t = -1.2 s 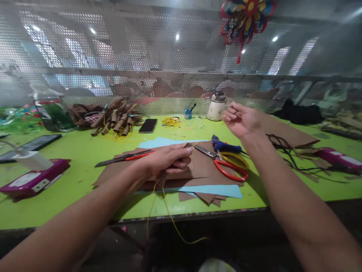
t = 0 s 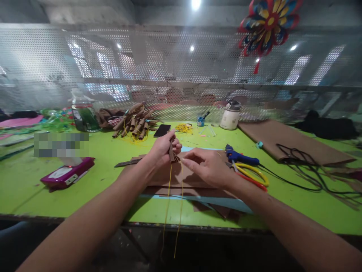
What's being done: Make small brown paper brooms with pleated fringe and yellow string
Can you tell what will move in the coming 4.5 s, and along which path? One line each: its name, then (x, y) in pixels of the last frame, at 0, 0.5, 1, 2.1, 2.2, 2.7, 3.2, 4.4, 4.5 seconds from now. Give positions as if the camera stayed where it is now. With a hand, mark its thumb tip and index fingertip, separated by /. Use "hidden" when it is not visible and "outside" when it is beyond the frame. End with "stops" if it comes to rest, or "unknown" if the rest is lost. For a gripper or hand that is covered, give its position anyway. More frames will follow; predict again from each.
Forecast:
pleated brown paper broom with yellow string: (172, 151) (173, 152) (173, 152) (195, 132) (188, 145) (183, 161) (185, 154) (182, 151) (184, 154)
left hand: (175, 130)/(174, 137) (176, 126)/(178, 134) (172, 123)/(174, 132) unknown
right hand: (183, 162)/(183, 165) (178, 176)/(184, 179) (175, 176)/(174, 175) (214, 137)/(208, 137) (209, 145)/(203, 144) (204, 155)/(195, 150) (229, 155)/(227, 157) (244, 156)/(239, 151) (244, 158)/(239, 155)

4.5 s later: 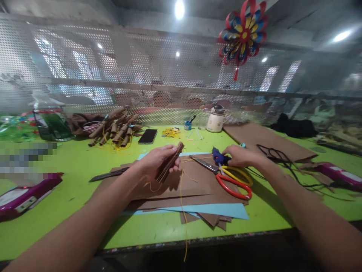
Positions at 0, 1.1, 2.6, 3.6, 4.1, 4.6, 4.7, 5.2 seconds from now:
pleated brown paper broom with yellow string: (170, 162) (176, 170) (175, 173) (175, 173) (175, 173) (176, 171) stops
blue hot glue gun: (221, 158) (214, 146) (213, 150) (214, 151) (214, 150) (217, 148) (220, 145) (227, 152)
left hand: (178, 149)/(178, 153) (186, 158)/(185, 162) (188, 160)/(186, 164) (188, 160)/(185, 163) (189, 159)/(185, 163) (188, 159)/(184, 162) (188, 158)/(184, 162) (186, 152)/(183, 161)
right hand: (230, 161)/(225, 159) (223, 156)/(220, 163) (220, 157)/(221, 165) (219, 159)/(221, 166) (220, 157)/(224, 165) (223, 156)/(225, 162) (223, 152)/(225, 160) (229, 157)/(227, 155)

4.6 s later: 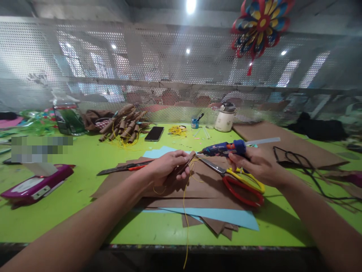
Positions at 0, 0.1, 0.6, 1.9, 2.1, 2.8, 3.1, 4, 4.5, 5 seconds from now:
pleated brown paper broom with yellow string: (179, 170) (180, 170) (178, 168) (181, 166) (183, 168) (184, 172) (184, 171) (186, 172) (171, 160) (170, 162)
blue hot glue gun: (225, 149) (228, 145) (235, 153) (233, 154) (234, 154) (237, 151) stops
left hand: (192, 158)/(189, 161) (193, 158)/(189, 161) (191, 152)/(188, 160) (192, 158)/(189, 161) (194, 161)/(192, 162) (195, 172)/(199, 167) (195, 166)/(194, 164) (197, 161)/(203, 164) (187, 152)/(186, 158) (186, 157)/(183, 165)
right hand: (231, 157)/(233, 165) (232, 154)/(234, 162) (238, 158)/(236, 156) (232, 148)/(230, 147) (217, 148)/(216, 152) (202, 159)/(203, 162) (206, 148)/(209, 154) (200, 167)/(191, 156) (228, 143)/(224, 147) (278, 123)/(274, 118)

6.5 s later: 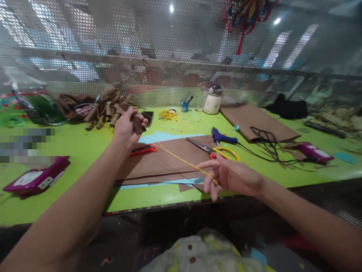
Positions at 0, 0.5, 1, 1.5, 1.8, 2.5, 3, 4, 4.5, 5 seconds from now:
pleated brown paper broom with yellow string: (130, 120) (118, 118) (121, 121) (152, 136) (162, 146) (164, 146) (165, 146) (169, 145) (155, 129) (165, 127)
left hand: (131, 109)/(136, 112) (119, 109)/(123, 113) (122, 112)/(126, 114) (161, 130)/(165, 134) (173, 141)/(175, 147) (174, 143)/(177, 148) (175, 144)/(174, 150) (178, 146)/(173, 152) (167, 127)/(166, 131) (183, 129)/(170, 135)
right hand: (214, 156)/(197, 170) (215, 139)/(206, 148) (221, 138)/(218, 140) (195, 122)/(194, 124) (182, 135)/(179, 130) (191, 128)/(186, 125) (190, 141)/(192, 142) (219, 106)/(217, 111) (212, 112)/(214, 114) (190, 128)/(178, 125)

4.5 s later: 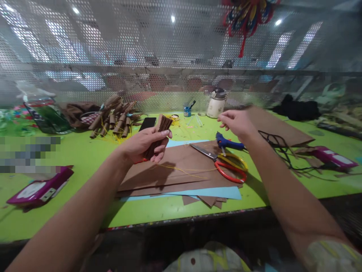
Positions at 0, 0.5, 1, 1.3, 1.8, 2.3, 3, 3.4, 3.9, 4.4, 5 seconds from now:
pleated brown paper broom with yellow string: (157, 138) (168, 137) (181, 144) (197, 141) (179, 159) (178, 164) (169, 161) (169, 163) (168, 163) (166, 165) (171, 161)
left hand: (170, 135)/(169, 140) (186, 139)/(173, 144) (176, 118)/(187, 145) (154, 139)/(162, 150) (118, 155)/(119, 148) (182, 173)/(187, 160) (168, 163)/(166, 168) (171, 164)/(168, 167) (170, 164)/(166, 167) (170, 164)/(168, 168) (176, 161)/(173, 166)
right hand: (217, 117)/(218, 119) (194, 137)/(180, 133) (205, 141)/(198, 142) (216, 146)/(209, 143) (196, 163)/(191, 162) (188, 167)/(179, 164) (213, 162)/(209, 161) (247, 165)/(241, 165) (262, 147)/(260, 146) (196, 162)/(195, 163) (233, 119)/(230, 118)

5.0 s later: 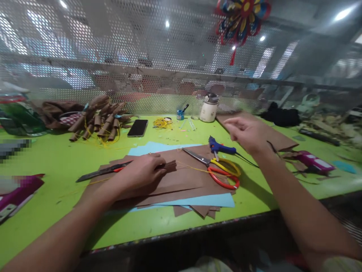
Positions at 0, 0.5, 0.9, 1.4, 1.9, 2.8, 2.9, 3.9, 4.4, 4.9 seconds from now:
pleated brown paper broom with yellow string: (162, 168) (169, 175) (171, 176) (172, 177) (178, 177) (176, 166) (177, 168) (173, 172) (178, 164) (165, 181)
left hand: (167, 169)/(164, 174) (173, 176)/(169, 179) (176, 176)/(177, 174) (178, 175)/(175, 177) (181, 186)/(180, 173) (156, 179)/(167, 162) (158, 179)/(166, 170) (125, 184)/(122, 194) unknown
right hand: (226, 125)/(223, 123) (200, 159)/(196, 161) (199, 159)/(196, 159) (197, 164)/(193, 159) (186, 180)/(183, 177) (195, 169)/(190, 167) (195, 169)/(190, 167) (192, 175)/(186, 173) (195, 167)/(191, 167) (182, 181)/(177, 179)

